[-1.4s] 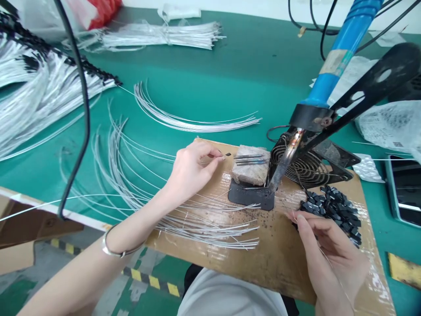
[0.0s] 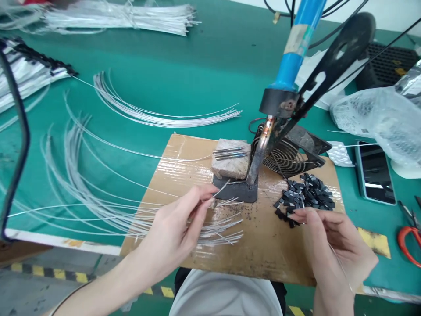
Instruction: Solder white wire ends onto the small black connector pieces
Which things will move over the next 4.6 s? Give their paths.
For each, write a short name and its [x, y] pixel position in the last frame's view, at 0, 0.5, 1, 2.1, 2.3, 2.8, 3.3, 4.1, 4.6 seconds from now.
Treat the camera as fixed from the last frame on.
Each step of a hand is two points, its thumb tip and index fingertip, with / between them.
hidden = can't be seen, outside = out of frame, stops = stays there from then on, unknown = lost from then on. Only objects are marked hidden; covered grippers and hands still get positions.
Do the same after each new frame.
pair of white wires: [135, 183] [148, 175] [132, 181] [133, 182] [132, 183] [128, 191] [128, 192] [130, 192] [130, 186]
small black connector: hidden hidden hidden [279, 213] [277, 211] [266, 213] [245, 212] [242, 214] [242, 216]
thin silver solder wire: [335, 256] [311, 259] [310, 253] [314, 248] [313, 247] [298, 246] [285, 244] [278, 244] [280, 246]
left hand: [205, 203]/[216, 200] [222, 231]/[220, 248] [217, 215]/[216, 234] [225, 211]/[228, 222] [224, 209]/[227, 218] [226, 208]/[229, 218] [230, 211]/[232, 222] [236, 213]/[236, 225] [234, 213]/[235, 228]
right hand: [307, 210]/[309, 214] [281, 206]/[283, 205] [281, 202]/[282, 205] [285, 209]/[283, 205] [282, 211]/[283, 207] [267, 210]/[265, 208] [251, 210]/[247, 209] [245, 212]/[241, 211] [245, 213]/[240, 213]

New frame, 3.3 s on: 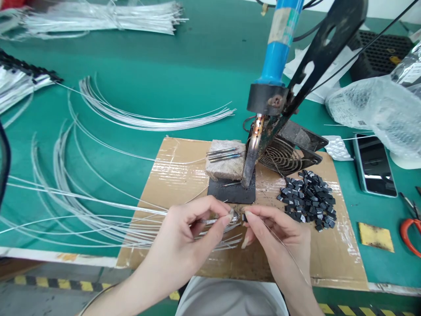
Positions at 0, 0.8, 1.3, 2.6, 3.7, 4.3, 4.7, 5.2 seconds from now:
pair of white wires: [115, 204] [116, 204] [116, 198] [118, 196] [117, 193] [118, 193] [119, 189] [120, 186]
small black connector: [242, 215] [239, 218] [239, 220] [243, 207] [242, 205] [243, 202] [245, 194] [245, 191]
thin silver solder wire: [284, 248] [277, 248] [279, 249] [291, 256] [279, 246] [283, 245] [279, 238] [279, 234]
left hand: [227, 215]/[230, 226] [232, 217]/[234, 230] [231, 217]/[232, 233] [234, 204]/[234, 217] [234, 201]/[233, 211] [234, 199]/[234, 209] [235, 192]/[237, 202] [236, 188]/[239, 198]
right hand: [248, 213]/[245, 212] [242, 215]/[238, 215] [243, 216]/[237, 217] [272, 211]/[270, 234] [251, 211]/[251, 229] [253, 209]/[257, 228] [251, 205]/[255, 224] [252, 201]/[256, 220]

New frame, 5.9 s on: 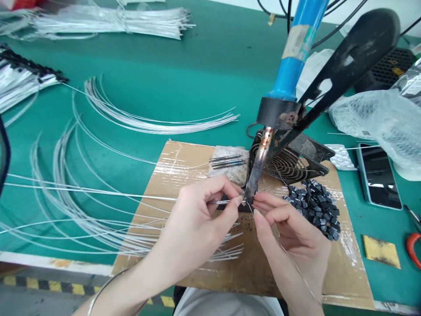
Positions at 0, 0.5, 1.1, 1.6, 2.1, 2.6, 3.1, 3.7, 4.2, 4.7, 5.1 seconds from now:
thin silver solder wire: [284, 250] [286, 252] [285, 251] [286, 252] [286, 252] [285, 253] [286, 255] [286, 253] [287, 255] [287, 254] [308, 248]
right hand: [256, 212]/[259, 231] [256, 214]/[258, 232] [255, 212]/[258, 231] [255, 214]/[258, 231] [255, 213]/[257, 229] [255, 213]/[257, 230] [255, 213]/[258, 230] [255, 212]/[257, 228] [254, 212]/[257, 227] [253, 214]/[256, 225] [291, 206]/[279, 214]

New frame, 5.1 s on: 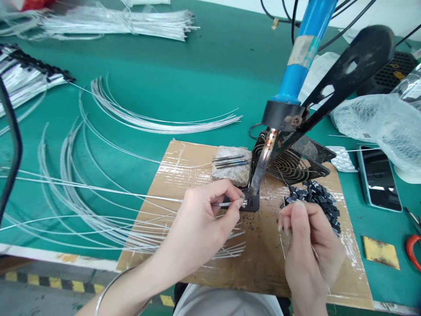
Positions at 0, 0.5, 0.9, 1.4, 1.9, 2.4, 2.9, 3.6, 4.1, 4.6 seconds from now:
thin silver solder wire: [309, 246] [291, 251] [291, 249] [291, 248] [292, 249] [292, 250] [292, 249] [292, 250] [292, 250] [295, 252]
left hand: [237, 201]/[241, 211] [239, 202]/[242, 212] [239, 201]/[243, 210] [240, 201]/[245, 212] [240, 200]/[244, 211] [240, 200]/[244, 211] [240, 201]/[244, 211] [241, 202]/[243, 212] [242, 202]/[244, 212] [232, 209]/[237, 220]
right hand: [292, 205]/[281, 214] [273, 214]/[271, 234] [269, 216]/[272, 236] [268, 218]/[272, 236] [269, 217]/[273, 236] [268, 217]/[272, 236] [268, 217]/[272, 236] [268, 217]/[272, 236] [267, 216]/[270, 235] [272, 217]/[275, 239]

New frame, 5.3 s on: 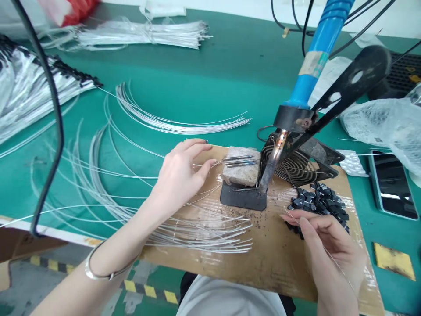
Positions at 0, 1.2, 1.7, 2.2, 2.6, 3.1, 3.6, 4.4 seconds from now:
thin silver solder wire: [324, 249] [319, 245] stops
single white wire: hidden [113, 212] [113, 212] [113, 212] [113, 212] [113, 212] [113, 212] [120, 221]
left hand: [211, 158]/[212, 155] [208, 203]/[210, 209] [202, 203]/[205, 210] [220, 214]/[228, 217] [209, 220]/[216, 220] [213, 236]/[221, 241] [209, 232]/[221, 236] [149, 220]/[154, 220]
right hand: [300, 216]/[302, 232] [295, 215]/[298, 228] [296, 216]/[298, 230] [295, 216]/[298, 230] [295, 217]/[299, 230] [296, 216]/[299, 230] [294, 217]/[300, 228] [291, 218]/[300, 228]

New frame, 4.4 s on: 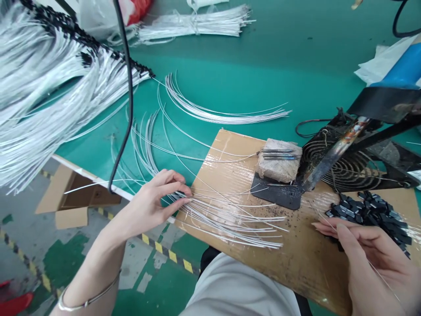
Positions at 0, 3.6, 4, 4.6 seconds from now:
thin silver solder wire: [367, 262] hidden hidden [326, 287]
single white wire: [170, 191] hidden hidden [171, 222]
left hand: [188, 196]/[191, 197] [167, 251]/[171, 253] [209, 209]/[215, 209] [254, 206]/[255, 211]

